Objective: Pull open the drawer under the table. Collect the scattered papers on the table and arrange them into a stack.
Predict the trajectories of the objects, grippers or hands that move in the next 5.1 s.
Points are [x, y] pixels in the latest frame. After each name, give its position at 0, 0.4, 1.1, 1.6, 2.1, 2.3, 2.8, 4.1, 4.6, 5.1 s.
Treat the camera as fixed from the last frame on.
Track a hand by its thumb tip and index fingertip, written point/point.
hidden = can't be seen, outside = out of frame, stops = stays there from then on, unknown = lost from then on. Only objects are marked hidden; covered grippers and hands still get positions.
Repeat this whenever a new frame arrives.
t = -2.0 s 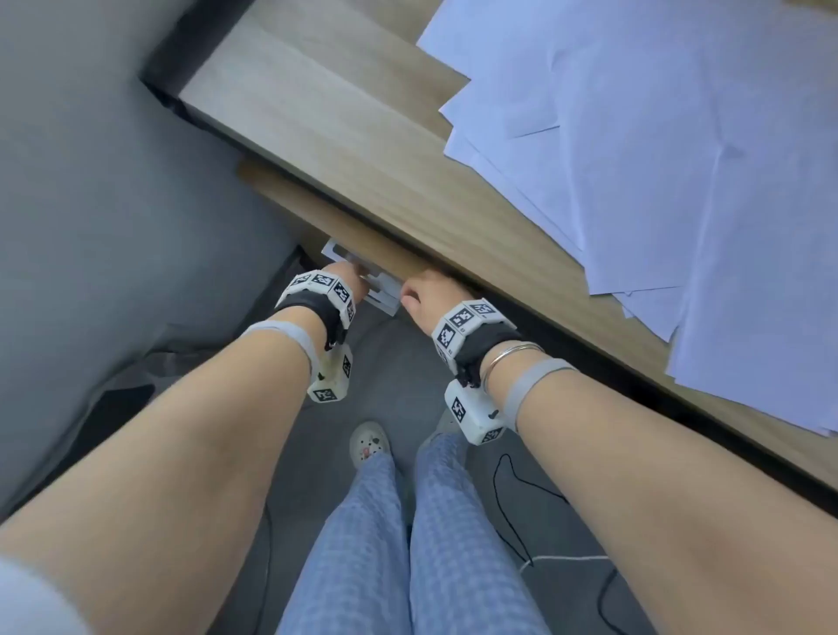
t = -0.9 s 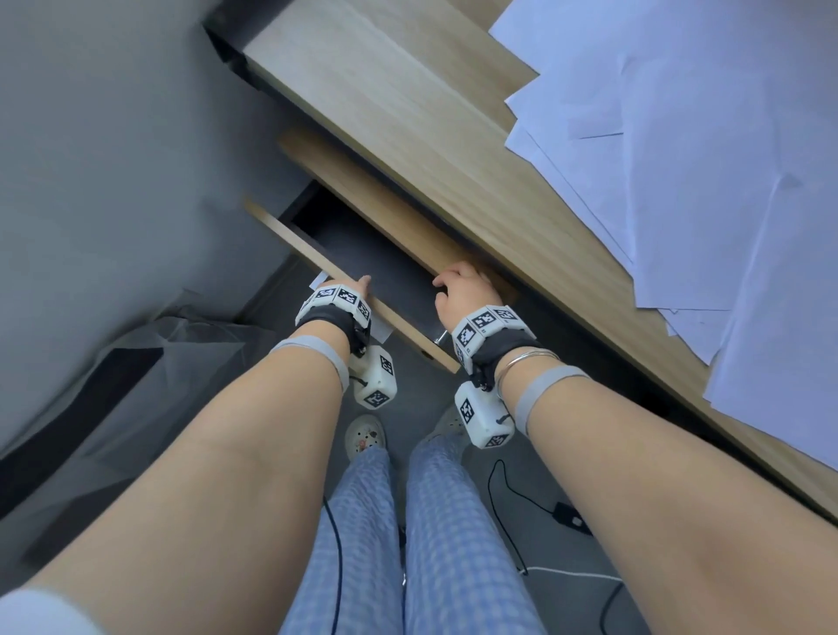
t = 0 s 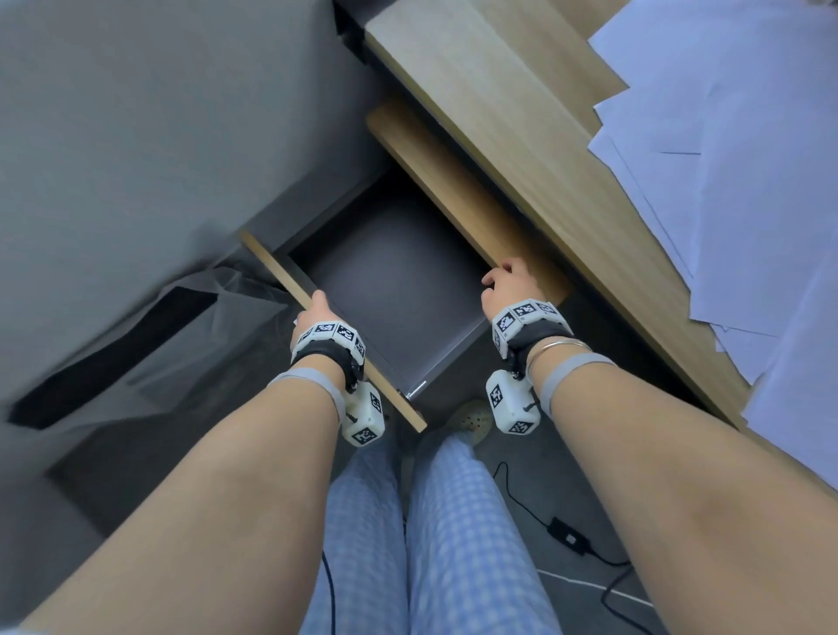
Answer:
wood-front drawer with gray interior: [386, 288] [372, 303] [424, 308] [424, 308] [424, 308] hidden hidden hidden hidden hidden
main stack of white papers: [759, 209] [759, 209] [759, 209] [759, 209] [759, 209] [759, 209] [764, 263] [783, 297] [775, 305] [769, 305]
left hand: [340, 336]/[330, 310] [301, 368]/[292, 346] [300, 369]/[297, 373] [378, 280]/[367, 286] [607, 156]/[600, 156] [667, 121]/[658, 97] [729, 145]/[733, 98] outside/[836, 110] [816, 210]/outside [822, 140]/[827, 107]
right hand: [496, 293]/[485, 277] [491, 296]/[479, 285] [486, 295]/[478, 283] [550, 240]/[521, 242] [767, 228]/[740, 217] outside/[831, 223] outside outside outside outside

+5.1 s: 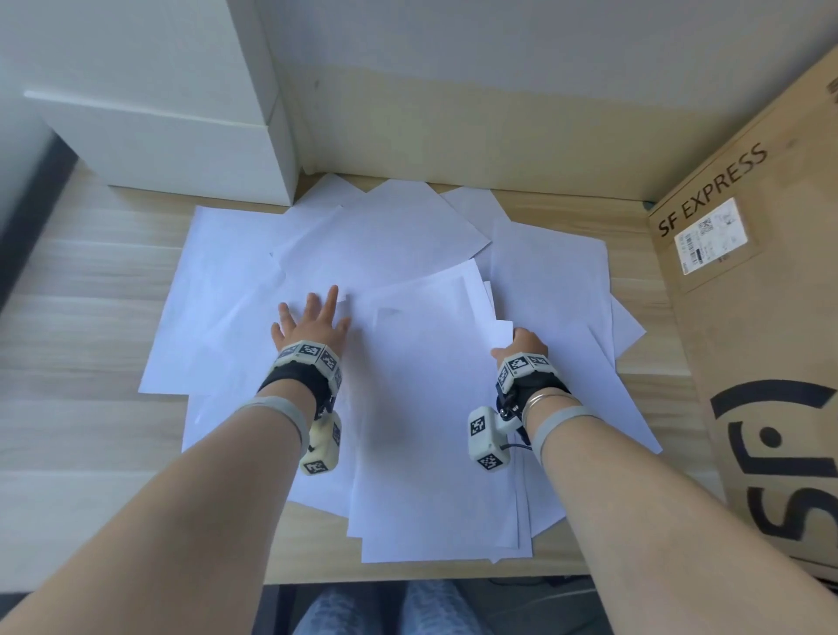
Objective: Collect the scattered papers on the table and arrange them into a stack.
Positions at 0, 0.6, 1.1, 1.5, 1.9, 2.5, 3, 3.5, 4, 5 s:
main stack of white papers: [432, 412] [432, 407] [429, 398] [434, 379] [426, 349] [423, 334] [424, 351] [418, 362] [416, 371] [445, 393]
left hand: [341, 316]/[331, 286] [327, 302]/[310, 275] [345, 306]/[330, 278] [360, 311]/[326, 269] [366, 328]/[328, 285] [387, 321]/[366, 302] [383, 319]/[373, 294] [380, 321]/[373, 299] [383, 318]/[378, 315] [417, 338]/[410, 325]
right hand: [498, 351]/[502, 342] [504, 335]/[503, 341] [475, 336]/[496, 320] [476, 329]/[485, 318] [491, 305]/[490, 294] [486, 300]/[486, 283] [558, 348]/[563, 325] [584, 366]/[610, 353] [558, 294]/[555, 303] [496, 347]/[523, 343]

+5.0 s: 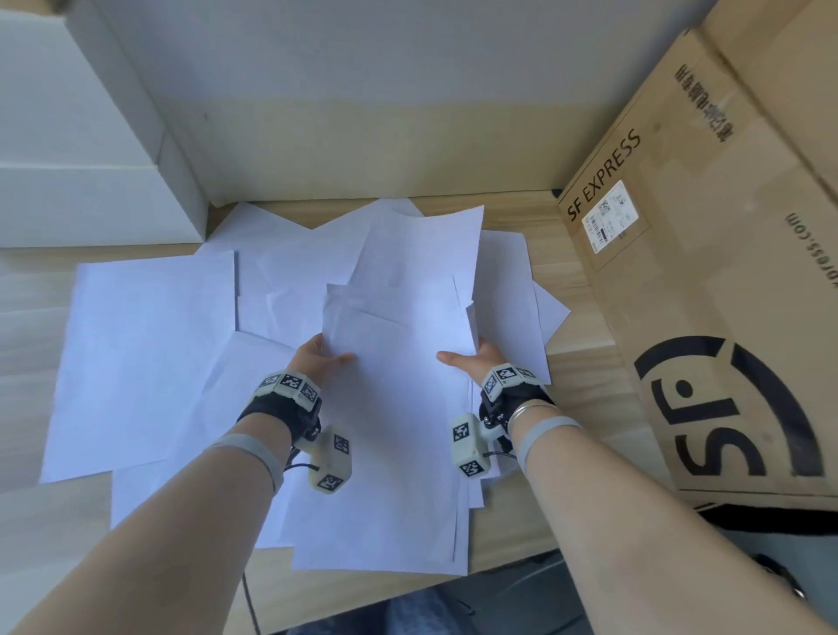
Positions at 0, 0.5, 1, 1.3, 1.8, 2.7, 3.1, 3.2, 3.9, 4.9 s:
main stack of white papers: [393, 406] [416, 334] [413, 212] [399, 125] [374, 159] [363, 180] [367, 230] [366, 234] [362, 253] [209, 339]
left hand: [355, 357]/[347, 345] [343, 337]/[311, 299] [338, 300]/[309, 254] [322, 224]/[309, 209] [296, 226]/[273, 197] [306, 223]/[262, 150] [302, 206]/[274, 162] [298, 206]/[277, 166] [330, 291]/[313, 273] [152, 369]/[152, 364]
right hand: [434, 352]/[461, 343] [462, 319]/[472, 306] [466, 228]/[483, 222] [460, 182]/[485, 175] [424, 199]/[443, 200] [438, 187]/[442, 178] [423, 203]/[433, 187] [421, 213]/[431, 196] [395, 278]/[406, 265] [331, 369]/[326, 347]

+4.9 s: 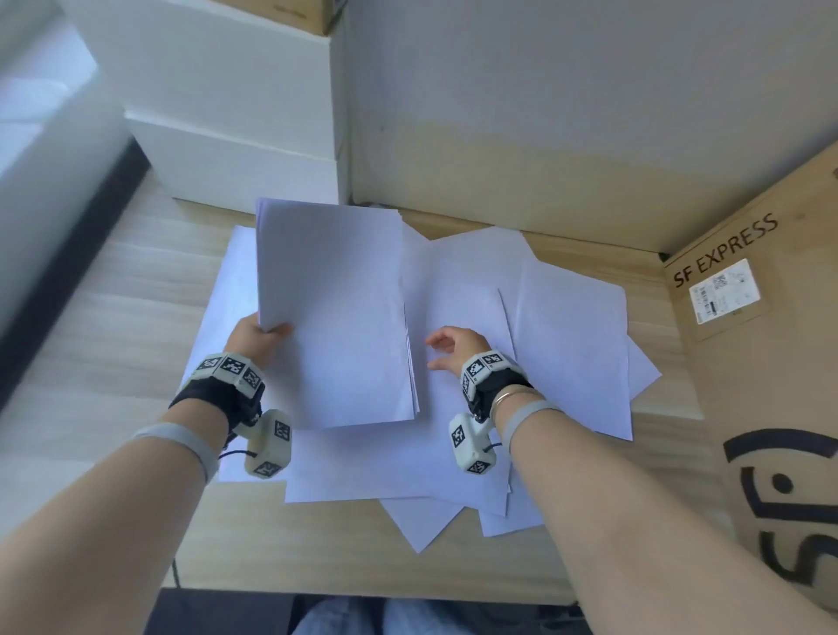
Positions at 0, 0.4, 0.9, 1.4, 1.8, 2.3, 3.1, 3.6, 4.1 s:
main stack of white papers: [335, 314] [328, 336] [340, 334] [352, 329] [359, 329] [359, 335] [368, 343] [392, 350] [357, 327]
small bunch of white sheets: [406, 445] [408, 454] [424, 444] [441, 427] [456, 387] [473, 371] [529, 312] [414, 344] hidden
left hand: [288, 327]/[284, 323] [282, 349]/[276, 347] [298, 344]/[290, 343] [310, 337]/[303, 338] [319, 336]/[313, 337] [316, 344]/[306, 346] [326, 350]/[317, 347] [348, 341]/[328, 363] [314, 353]/[307, 352]
right hand: [429, 368]/[427, 347] [423, 394]/[425, 340] [422, 390]/[432, 350] [438, 379]/[447, 368] [483, 364]/[510, 354] [519, 357]/[517, 343] [593, 329]/[589, 320] [471, 348]/[467, 335] [446, 314]/[443, 322]

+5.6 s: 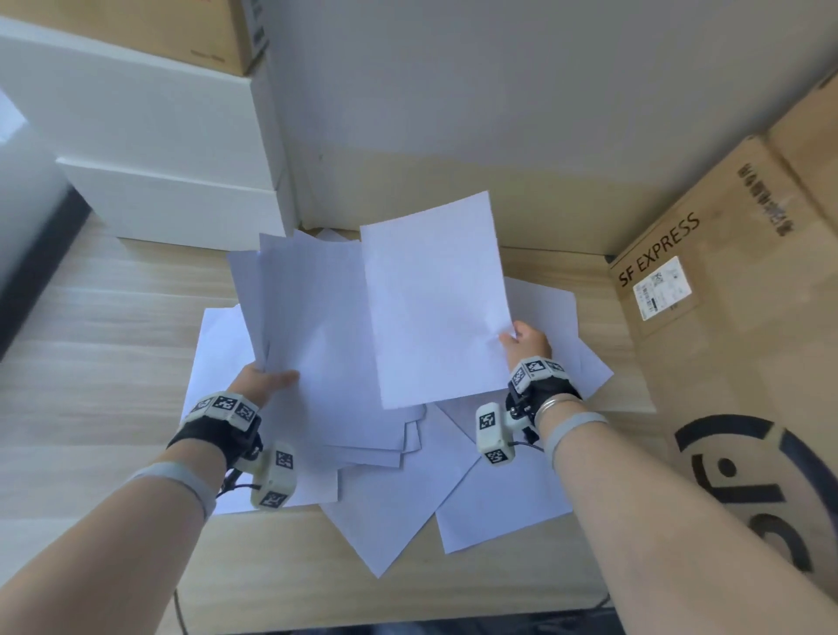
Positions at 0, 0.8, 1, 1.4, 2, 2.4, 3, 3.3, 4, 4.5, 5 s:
main stack of white papers: [330, 347] [389, 277] [401, 254] [393, 270] [389, 278] [393, 278] [392, 276] [397, 276] [383, 321] [407, 330] [392, 323]
few loose white sheets: [547, 317] [547, 317] [547, 317] [547, 317] [547, 317] [547, 317] [547, 317] [547, 317] [547, 317] [532, 333] [529, 327]
left hand: [296, 376]/[287, 373] [331, 295]/[328, 283] [341, 266]/[329, 253] [329, 181]/[323, 195] [348, 283]/[331, 257] [352, 292]/[342, 271] [351, 305]/[348, 299] [357, 312]/[348, 312] [346, 340]/[339, 338] [370, 346]/[365, 346] [357, 337]/[352, 337]
right hand: [507, 337]/[500, 339] [455, 315]/[458, 295] [457, 291]/[461, 279] [439, 272]/[451, 255] [437, 253]/[449, 247] [484, 199]/[478, 193] [423, 313]/[436, 303] [417, 325]/[436, 325] [518, 348]/[522, 352] [526, 369]/[578, 352] [549, 367]/[583, 357]

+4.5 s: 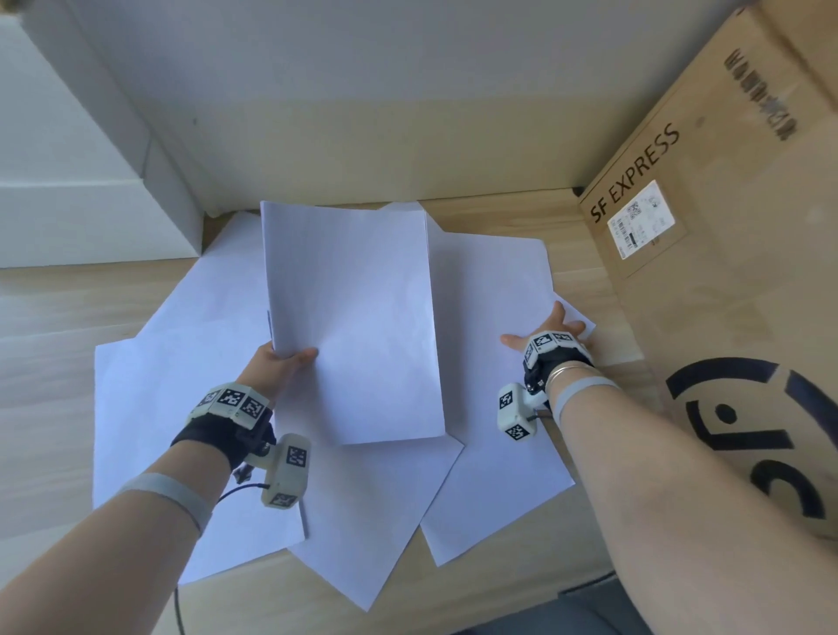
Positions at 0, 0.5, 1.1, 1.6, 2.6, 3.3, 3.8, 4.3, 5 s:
main stack of white papers: [356, 322] [337, 318] [293, 329] [278, 376] [300, 369] [297, 367] [298, 372] [308, 381] [318, 377]
few loose white sheets: [495, 321] [491, 313] [457, 337] [403, 435] [456, 464] [442, 433] [462, 450] [462, 460] [538, 330]
left hand: [315, 351]/[311, 350] [297, 344]/[292, 342] [250, 361]/[245, 359] [235, 408]/[228, 408] [258, 404]/[247, 403] [257, 405]/[249, 404] [257, 409]/[249, 407] [266, 414]/[256, 414] [278, 407]/[271, 405]
right hand: [500, 340]/[555, 309] [525, 334]/[561, 315] [516, 327]/[525, 317] [445, 375]/[447, 363] [528, 336]/[540, 368] [509, 350]/[503, 337] [530, 369]/[524, 364] [497, 384]/[504, 361] [602, 325]/[600, 317]

